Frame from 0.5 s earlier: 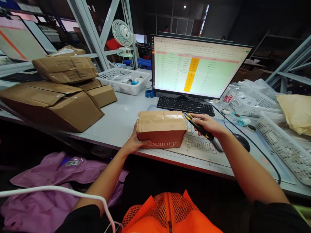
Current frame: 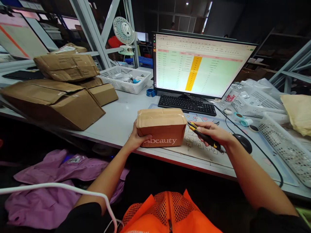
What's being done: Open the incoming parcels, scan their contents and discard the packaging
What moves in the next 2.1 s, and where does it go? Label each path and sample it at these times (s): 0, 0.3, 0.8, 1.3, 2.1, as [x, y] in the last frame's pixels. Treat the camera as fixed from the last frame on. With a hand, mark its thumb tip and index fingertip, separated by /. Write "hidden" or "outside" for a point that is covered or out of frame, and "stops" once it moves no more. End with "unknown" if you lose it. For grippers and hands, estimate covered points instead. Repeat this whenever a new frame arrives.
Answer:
brown cardboard box printed 'beauty': [161, 128] [164, 129] [166, 135] stops
black and yellow utility knife: [205, 137] [213, 133] [153, 114] [175, 126] [199, 139]
left hand: [152, 136]/[142, 119] [151, 138]/[142, 117] [150, 141]/[144, 116] [150, 140]/[142, 115] [167, 134]/[163, 129]
right hand: [194, 128]/[187, 122] [204, 128]/[198, 121] [156, 115]/[141, 114] unknown

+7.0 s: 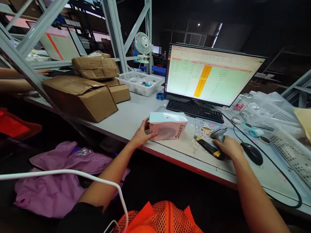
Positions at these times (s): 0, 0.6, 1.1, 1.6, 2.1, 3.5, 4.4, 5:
grey barcode scanner: [220, 135] [225, 128] [225, 120] [211, 117] [201, 116] [227, 138] stops
light blue and pink product box: [168, 126] [173, 133] [171, 137] [165, 134] [165, 135] [161, 129] stops
left hand: [158, 132]/[152, 119] [154, 134]/[162, 132] [154, 137]/[159, 133] [184, 150]/[182, 132] [184, 153]/[183, 133] [153, 134]/[150, 122] stops
right hand: [214, 139]/[224, 140] [221, 133]/[225, 137] [221, 128]/[224, 128] [207, 125]/[215, 129] [196, 125]/[210, 125] [245, 149]/[245, 143] [248, 149]/[247, 144] [248, 149]/[247, 144]

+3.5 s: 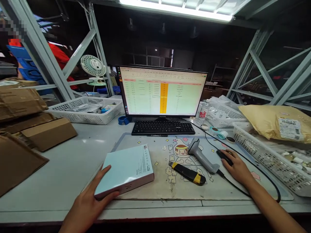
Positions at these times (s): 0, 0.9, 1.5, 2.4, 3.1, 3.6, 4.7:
light blue and pink product box: [126, 170] [125, 170] [125, 170] [129, 168] [160, 232] outside outside
right hand: [222, 158]/[220, 150] [224, 157]/[222, 150] [224, 157]/[222, 150] [223, 161]/[221, 151] [221, 226]/[206, 172] unknown

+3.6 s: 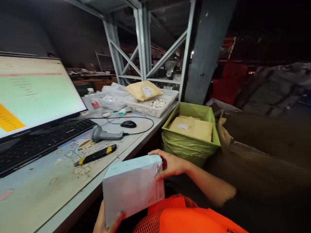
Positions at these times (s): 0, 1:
light blue and pink product box: [134, 188] [152, 173]
right hand: [161, 182]/[150, 156] [171, 169]/[166, 154]

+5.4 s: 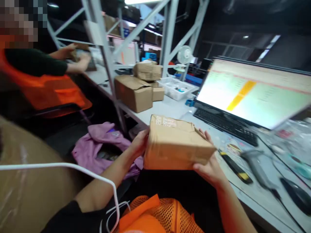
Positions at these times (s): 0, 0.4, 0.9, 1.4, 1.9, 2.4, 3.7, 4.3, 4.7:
black and yellow utility knife: [236, 168] [236, 168] [236, 168] [236, 168] [236, 168] [236, 168] [236, 168] [237, 134] [243, 140]
grey barcode scanner: [258, 168] [258, 168] [258, 157] [261, 156] [237, 158] [264, 153] [261, 166] stops
taped cardboard box with shipping label: [176, 144] [207, 132] [203, 131] [205, 132] [205, 133] [193, 126] [191, 126] [195, 128] [195, 130]
left hand: [147, 126]/[153, 129] [187, 124]/[187, 118] [195, 130]/[188, 117] [197, 131]/[189, 118] [197, 130]/[189, 118] [188, 127]/[179, 114] [184, 128]/[176, 116] [187, 133]/[183, 120] [186, 139]/[182, 132]
right hand: [193, 160]/[205, 132] [246, 122]/[228, 120] [250, 160]/[260, 159] [254, 166]/[258, 168] [238, 178]/[241, 175] [254, 162]/[261, 159] [227, 139]/[229, 139] [230, 133]/[228, 134] [231, 130]/[228, 137]

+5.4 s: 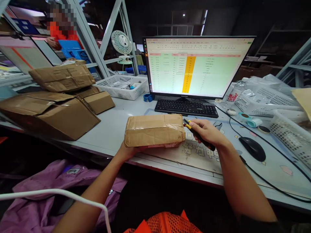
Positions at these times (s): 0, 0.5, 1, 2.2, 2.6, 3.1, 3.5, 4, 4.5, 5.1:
black and yellow utility knife: [199, 135] [200, 129] [177, 142] [131, 142] [160, 127] [194, 138] [222, 150] stops
taped cardboard box with shipping label: [155, 132] [140, 121] [147, 131] [142, 136] [141, 134] [140, 132] [141, 133] [143, 130] stops
left hand: [148, 144]/[140, 133] [139, 137]/[117, 112] [149, 143]/[150, 117] [139, 151]/[118, 122] [130, 149]/[115, 122] [117, 136]/[118, 121] [140, 130]/[139, 123] [139, 132]/[139, 127] [148, 115]/[141, 120] [135, 143]/[138, 138]
right hand: [186, 124]/[192, 133] [192, 121]/[193, 120] [174, 134]/[168, 116] [157, 132]/[136, 123] [179, 127]/[159, 121] [192, 140]/[188, 132] [156, 113]/[154, 105] [144, 103]/[149, 107] [153, 103]/[157, 108] [154, 105]/[159, 108]

